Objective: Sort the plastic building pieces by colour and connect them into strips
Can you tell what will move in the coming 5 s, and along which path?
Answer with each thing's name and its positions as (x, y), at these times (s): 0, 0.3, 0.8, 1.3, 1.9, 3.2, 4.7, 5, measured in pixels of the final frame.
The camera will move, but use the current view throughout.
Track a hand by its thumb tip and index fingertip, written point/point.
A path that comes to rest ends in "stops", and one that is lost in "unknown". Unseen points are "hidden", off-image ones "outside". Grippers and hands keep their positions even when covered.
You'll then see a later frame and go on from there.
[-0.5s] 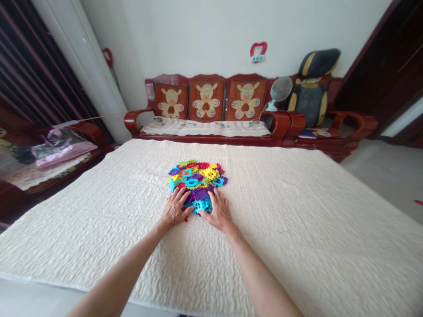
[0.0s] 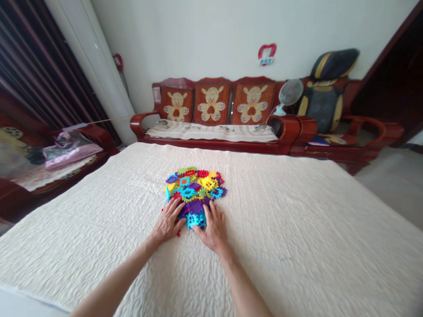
solid purple square piece: hidden hidden hidden hidden (192, 205) (205, 202) (237, 204) (238, 203)
left hand: (184, 218)/(186, 202) (182, 220)/(185, 203) (182, 218)/(185, 202) (182, 216)/(185, 200) (182, 214)/(184, 201) (189, 199)/(192, 191) (221, 203)/(227, 194) (223, 202)/(229, 195)
right hand: (197, 225)/(204, 205) (197, 228)/(204, 205) (197, 227)/(204, 206) (198, 224)/(204, 204) (198, 224)/(201, 205) (205, 205)/(206, 194) (237, 211)/(238, 200) (239, 212)/(238, 200)

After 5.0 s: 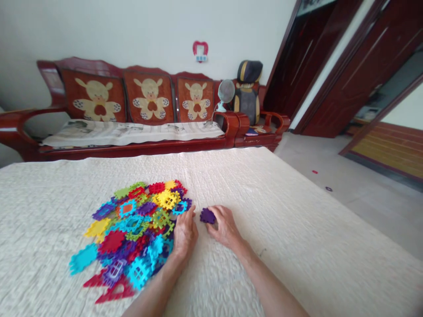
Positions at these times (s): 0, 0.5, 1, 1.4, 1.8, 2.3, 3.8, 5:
solid purple square piece: (208, 216) (233, 163) (234, 164) (226, 163) (228, 162) (234, 159) (238, 160) (238, 160)
purple open frame piece: (105, 210) (105, 210) (105, 210) (105, 210) (105, 210) (105, 210) (105, 210) (112, 203)
left hand: (189, 219)/(195, 208) (190, 220)/(197, 207) (191, 221)/(195, 208) (192, 221)/(196, 209) (192, 221)/(198, 206) (192, 221)/(197, 206) (186, 215)/(194, 206) (121, 202)/(114, 195)
right hand: (209, 223)/(206, 209) (232, 166)/(236, 162) (233, 166)/(239, 161) (226, 164)/(230, 159) (226, 164)/(232, 160) (233, 162)/(237, 158) (195, 185)/(190, 186) (195, 184)/(191, 186)

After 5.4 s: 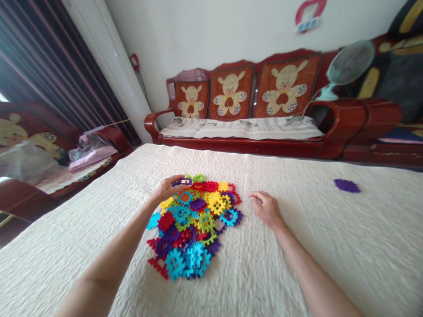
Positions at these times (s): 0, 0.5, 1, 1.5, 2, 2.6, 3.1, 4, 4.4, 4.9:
purple open frame piece: (182, 182) (247, 196) stops
purple open frame piece: hidden hidden hidden hidden (202, 176) (251, 212) stops
left hand: (186, 185)/(185, 177) (218, 173)/(218, 171) (197, 182)/(198, 183) (200, 184)/(201, 183) (200, 174)/(199, 172) (203, 201)/(200, 200) (208, 189)/(204, 194) (209, 194)/(210, 185) (217, 198)/(221, 188) (183, 191)/(188, 187)
right hand: (254, 196)/(250, 195) (314, 190)/(313, 187) (303, 190)/(300, 188) (301, 190)/(298, 188) (300, 190)/(296, 187) (300, 190)/(295, 187) (299, 191)/(295, 186) (297, 190)/(293, 186) (280, 193)/(275, 189) (230, 201)/(225, 197)

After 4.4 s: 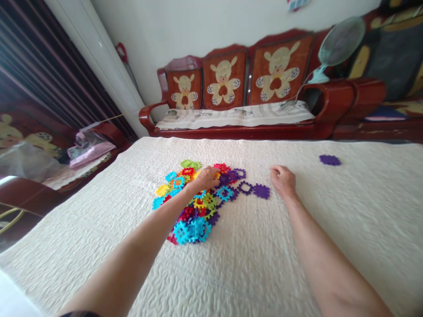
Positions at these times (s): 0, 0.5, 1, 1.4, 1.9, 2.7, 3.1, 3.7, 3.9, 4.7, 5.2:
light blue open frame piece: (225, 193) (225, 193) (225, 193) (234, 201) stops
purple toothed piece: hidden (226, 181) (217, 181) (227, 184) (226, 187) (226, 187) (226, 187) hidden hidden hidden hidden
purple toothed piece: hidden hidden hidden hidden hidden (179, 204) (181, 201) (225, 186) (229, 187) stops
purple window piece: hidden hidden hidden hidden (140, 241) (140, 241) (140, 241) (140, 241) (140, 241) (157, 229) (191, 225)
left hand: (216, 180)/(219, 171) (185, 176)/(188, 172) (169, 194)/(172, 191) (168, 190)/(174, 187) (169, 197)/(175, 195) (171, 197)/(175, 195) (172, 198)/(175, 194) (172, 198)/(175, 195) (170, 197)/(175, 195) (169, 216)/(176, 210) (176, 203)/(179, 206)
right hand: (272, 172)/(268, 169) (228, 182)/(223, 179) (216, 184)/(220, 176) (229, 187)/(228, 178) (183, 216)/(182, 209) (179, 209)/(178, 203) (178, 203)/(176, 199) (226, 190)/(226, 185) (181, 221)/(177, 217) (175, 220)/(173, 216) (206, 215)/(204, 209)

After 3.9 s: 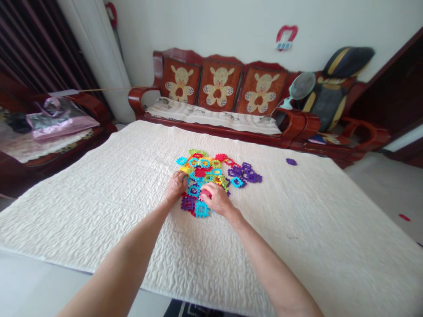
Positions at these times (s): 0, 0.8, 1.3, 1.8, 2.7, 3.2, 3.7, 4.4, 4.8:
purple window piece: (188, 203) (196, 194) (220, 192) (230, 198) (234, 189) (229, 185) (256, 177) (253, 178) hidden
left hand: (185, 178)/(188, 176) (190, 191)/(193, 187) (192, 182)/(193, 185) (195, 176)/(192, 177) (210, 181)/(207, 184) (222, 185)/(220, 187) (189, 183)/(189, 181) (191, 190)/(191, 186) (190, 183)/(189, 180)
right hand: (205, 193)/(201, 190) (198, 193)/(195, 190) (222, 189)/(219, 186) (233, 195)/(229, 192) (237, 189)/(232, 185) (228, 182)/(229, 185) (249, 179)/(254, 176) (210, 196)/(210, 185) (215, 191)/(212, 182)

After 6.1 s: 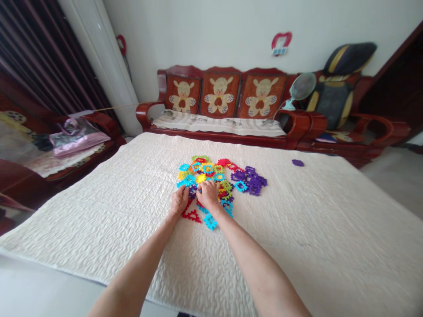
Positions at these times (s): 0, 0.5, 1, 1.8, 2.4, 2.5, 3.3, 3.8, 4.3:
left hand: (187, 188)/(189, 189) (187, 188)/(189, 189) (189, 190)/(189, 183) (188, 190)/(188, 181) (189, 190)/(188, 182) (189, 190)/(189, 182) (187, 190)/(187, 183) (222, 182)/(225, 180) (241, 180)/(245, 175)
right hand: (197, 190)/(198, 191) (202, 189)/(200, 188) (227, 186)/(227, 182) (229, 194)/(221, 184) (231, 197)/(222, 186) (234, 197)/(226, 187) (247, 197)/(238, 188) (245, 191)/(242, 184) (248, 190)/(247, 181)

